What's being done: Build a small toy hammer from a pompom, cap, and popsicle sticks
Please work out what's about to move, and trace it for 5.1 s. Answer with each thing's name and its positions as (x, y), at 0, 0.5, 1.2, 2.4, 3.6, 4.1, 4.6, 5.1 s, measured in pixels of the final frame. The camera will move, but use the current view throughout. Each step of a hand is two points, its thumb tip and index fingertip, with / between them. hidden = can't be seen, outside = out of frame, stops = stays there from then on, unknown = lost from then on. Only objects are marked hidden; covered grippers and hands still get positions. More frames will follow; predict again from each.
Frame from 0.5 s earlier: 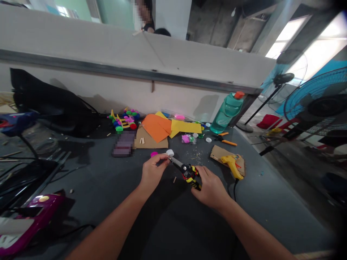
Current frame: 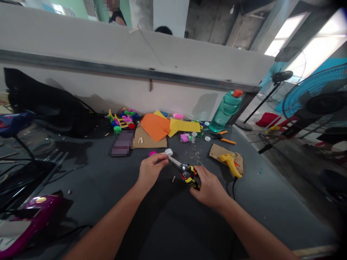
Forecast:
yellow and black snips: (186, 172) (185, 172) (184, 174) (185, 173) (196, 161) (195, 164) (199, 162) (199, 162)
short popsicle stick: (166, 158) (165, 158) (165, 158) (165, 158) (167, 155) (169, 162) (172, 164) (176, 163)
left hand: (167, 161)/(168, 158) (166, 159)/(167, 157) (166, 159)/(167, 158) (167, 162)/(168, 160) (167, 159)/(166, 154) (172, 163)/(169, 154) (172, 164)/(174, 159) (162, 152)/(166, 156)
right hand: (195, 186)/(191, 169) (193, 186)/(189, 169) (192, 187)/(188, 175) (194, 188)/(191, 172) (195, 171)/(203, 159) (191, 167)/(188, 156) (176, 165)/(173, 163) (182, 164)/(180, 161)

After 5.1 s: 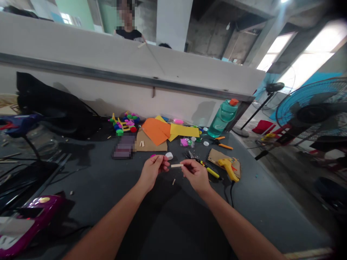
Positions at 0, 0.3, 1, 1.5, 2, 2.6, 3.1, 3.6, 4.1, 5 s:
short popsicle stick: (177, 165) (178, 164) (178, 165) (178, 164) (179, 163) (178, 163) (171, 162) (169, 160) (169, 161) (172, 162)
yellow hot glue gun: (228, 167) (228, 167) (228, 167) (228, 167) (228, 167) (228, 167) (228, 167) (220, 163) (211, 159) (196, 169)
left hand: (165, 155)/(167, 159) (164, 155)/(162, 167) (174, 165)/(173, 168) (169, 161)/(172, 161) (175, 166)/(175, 167) (176, 167)/(177, 164) (174, 163)/(176, 163) (172, 161)/(173, 165) (172, 161)/(171, 167) (175, 165)/(172, 169)

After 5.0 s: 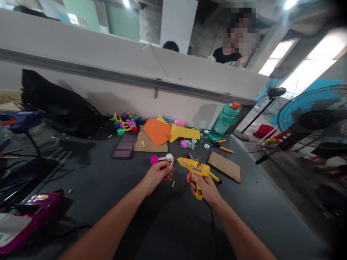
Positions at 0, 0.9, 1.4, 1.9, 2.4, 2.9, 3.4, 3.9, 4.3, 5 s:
short popsicle stick: (172, 163) (172, 163) (172, 163) (170, 163) (171, 163) (170, 162) (175, 170) (171, 164) (170, 162) (171, 160)
yellow hot glue gun: (197, 172) (196, 172) (196, 172) (196, 173) (197, 172) (195, 173) (208, 169) (236, 158) (213, 160) (224, 161)
left hand: (175, 167)/(172, 171) (175, 167)/(171, 171) (174, 167)/(171, 171) (173, 165)/(171, 170) (174, 166)/(172, 171) (171, 163)/(170, 168) (178, 173)/(175, 179) (174, 166)/(172, 172) stops
right hand: (191, 173)/(189, 180) (190, 174)/(190, 182) (190, 174)/(191, 182) (189, 176)/(189, 184) (191, 174)/(190, 182) (190, 176)/(189, 184) (206, 171)/(197, 173) (235, 157)/(227, 157) (208, 164)/(204, 164) (223, 166)/(227, 165)

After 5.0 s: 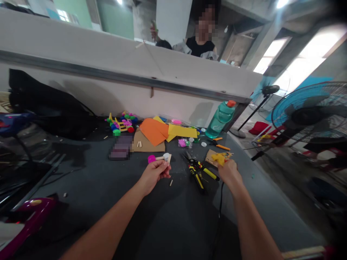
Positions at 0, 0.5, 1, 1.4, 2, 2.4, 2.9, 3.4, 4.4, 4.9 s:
short popsicle stick: (169, 160) (177, 168) (181, 176) (183, 171) (182, 169) (185, 167) (182, 168) stops
yellow hot glue gun: (221, 159) (222, 162) (223, 166) stops
left hand: (170, 163)/(169, 169) (175, 169)/(172, 178) (179, 175)/(174, 184) (174, 166)/(171, 176) (177, 173)/(172, 179) (161, 156)/(157, 170) (172, 165)/(175, 167) (176, 167)/(175, 173) (175, 171)/(177, 166) (175, 171)/(177, 170)
right hand: (220, 164)/(224, 163) (214, 160)/(215, 155) (184, 176)/(183, 173) (188, 172)/(186, 170) (187, 171)/(186, 169) (189, 169)/(188, 168) (187, 170)/(186, 168) stops

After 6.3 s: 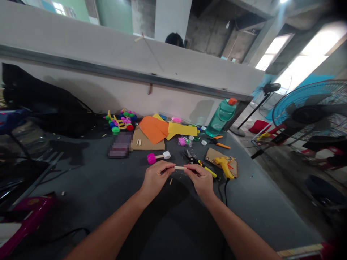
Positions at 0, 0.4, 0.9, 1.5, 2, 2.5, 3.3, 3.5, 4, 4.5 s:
yellow and black snips: (196, 162) (196, 162) (196, 162) (196, 162) (196, 162) (194, 164) (183, 169) stops
short popsicle stick: (180, 168) (179, 169) (181, 166) (175, 167) (168, 159) (169, 160) (162, 156) stops
left hand: (173, 168)/(176, 166) (173, 168)/(175, 167) (176, 169)/(177, 169) (175, 166)/(176, 164) (168, 163)/(170, 159) (168, 163)/(170, 160) (161, 159)/(165, 156) stops
right hand: (186, 170)/(184, 168) (182, 172)/(181, 171) (183, 171)/(182, 169) (180, 173)/(178, 172) (200, 166)/(207, 160) (196, 174)/(200, 162) (191, 183)/(186, 165) stops

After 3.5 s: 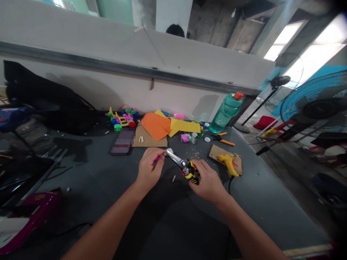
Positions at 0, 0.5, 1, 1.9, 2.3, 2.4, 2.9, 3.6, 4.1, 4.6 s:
yellow and black snips: (187, 169) (186, 168) (187, 168) (188, 169) (189, 166) (187, 169) (185, 171) (186, 168) (196, 162) (198, 164)
short popsicle stick: (164, 154) (165, 154) (165, 154) (165, 154) (166, 153) (165, 151) (164, 153) (166, 154) (178, 170) (182, 171)
left hand: (163, 156)/(167, 154) (167, 158)/(169, 155) (166, 157)/(168, 154) (166, 156)/(168, 155) (166, 154)/(166, 149) (166, 154)/(165, 148) (166, 155)/(165, 154) (165, 153)/(165, 151) (180, 167)/(181, 166) (179, 166)/(178, 162)
right hand: (194, 180)/(189, 162) (194, 179)/(189, 162) (194, 180)/(189, 162) (193, 177)/(190, 163) (192, 177)/(190, 162) (192, 179)/(188, 164) (191, 181)/(186, 165) (190, 176)/(189, 161) (193, 166)/(194, 156) (186, 169)/(185, 168)

